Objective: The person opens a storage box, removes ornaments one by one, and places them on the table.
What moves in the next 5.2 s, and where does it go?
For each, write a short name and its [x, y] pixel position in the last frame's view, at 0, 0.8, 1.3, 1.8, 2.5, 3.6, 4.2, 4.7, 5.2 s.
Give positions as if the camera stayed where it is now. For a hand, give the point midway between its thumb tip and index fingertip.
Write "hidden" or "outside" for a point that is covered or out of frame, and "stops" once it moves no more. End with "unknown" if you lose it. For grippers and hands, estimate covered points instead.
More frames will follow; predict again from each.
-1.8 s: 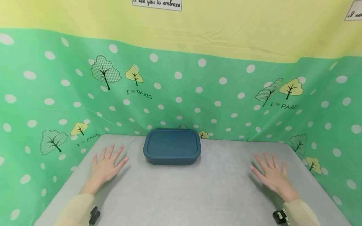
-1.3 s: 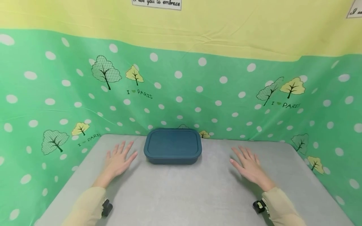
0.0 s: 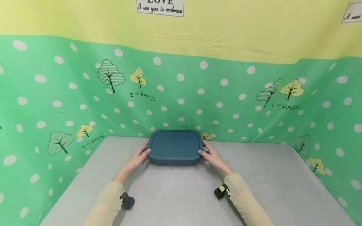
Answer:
dark teal box lid: [175, 145] [176, 142] [178, 142] [189, 143] [208, 145] [237, 147] [238, 151] [236, 154] [235, 156]
left hand: [146, 146] [146, 145] [147, 144] [158, 144] [180, 145] [213, 145] [214, 150] [211, 154] [211, 158]
right hand: [200, 146] [202, 145] [205, 146] [217, 149] [236, 150] [262, 154] [265, 158] stops

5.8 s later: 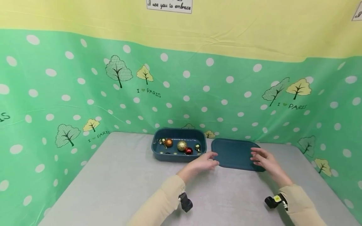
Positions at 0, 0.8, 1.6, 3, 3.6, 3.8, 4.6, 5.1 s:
left hand: [217, 161] [197, 160] [176, 160] [147, 143] [153, 141] stops
right hand: [253, 152] [232, 156] [222, 156] [201, 145] [197, 142] [194, 142] [185, 142] [180, 143]

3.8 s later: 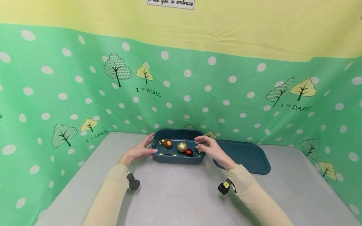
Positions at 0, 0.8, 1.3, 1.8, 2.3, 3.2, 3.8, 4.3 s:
large gold glitter ball ornament: [182, 148] [182, 148] [182, 147] [181, 146] [179, 146] [183, 142] [195, 146] [204, 151]
right hand: [195, 143] [185, 143] [180, 144] [179, 145] [177, 145] [181, 140] [194, 144] [204, 149]

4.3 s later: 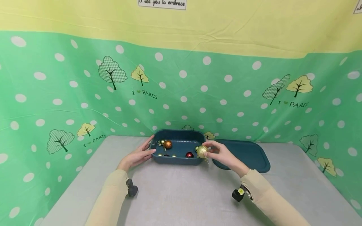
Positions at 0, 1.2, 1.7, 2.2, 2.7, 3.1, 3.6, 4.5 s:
large gold glitter ball ornament: [202, 152] [212, 165] [212, 167] stops
right hand: [202, 150] [212, 164] [212, 167] [214, 169] [215, 159] [207, 154] [199, 148] [181, 149]

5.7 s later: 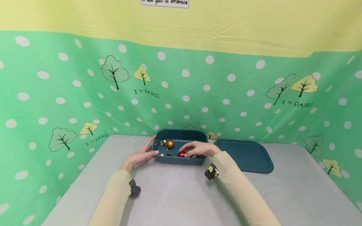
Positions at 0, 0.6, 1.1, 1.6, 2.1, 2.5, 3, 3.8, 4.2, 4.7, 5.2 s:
shiny red ball ornament: [182, 154] [182, 152] [185, 151] [192, 150] [203, 153] [211, 156] [222, 160] [228, 170] [227, 172] stops
right hand: [179, 155] [179, 153] [183, 151] [190, 150] [201, 153] [209, 157] [221, 160] [227, 170] [226, 174] [226, 177] [226, 177]

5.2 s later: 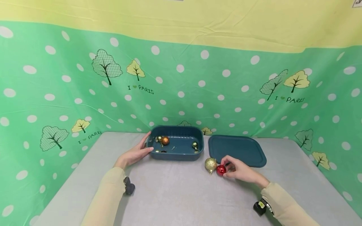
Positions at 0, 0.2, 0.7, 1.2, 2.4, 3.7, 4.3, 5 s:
right hand: [221, 173] [221, 172] [222, 160] [218, 153] [193, 138] [180, 137] [176, 147] [175, 153]

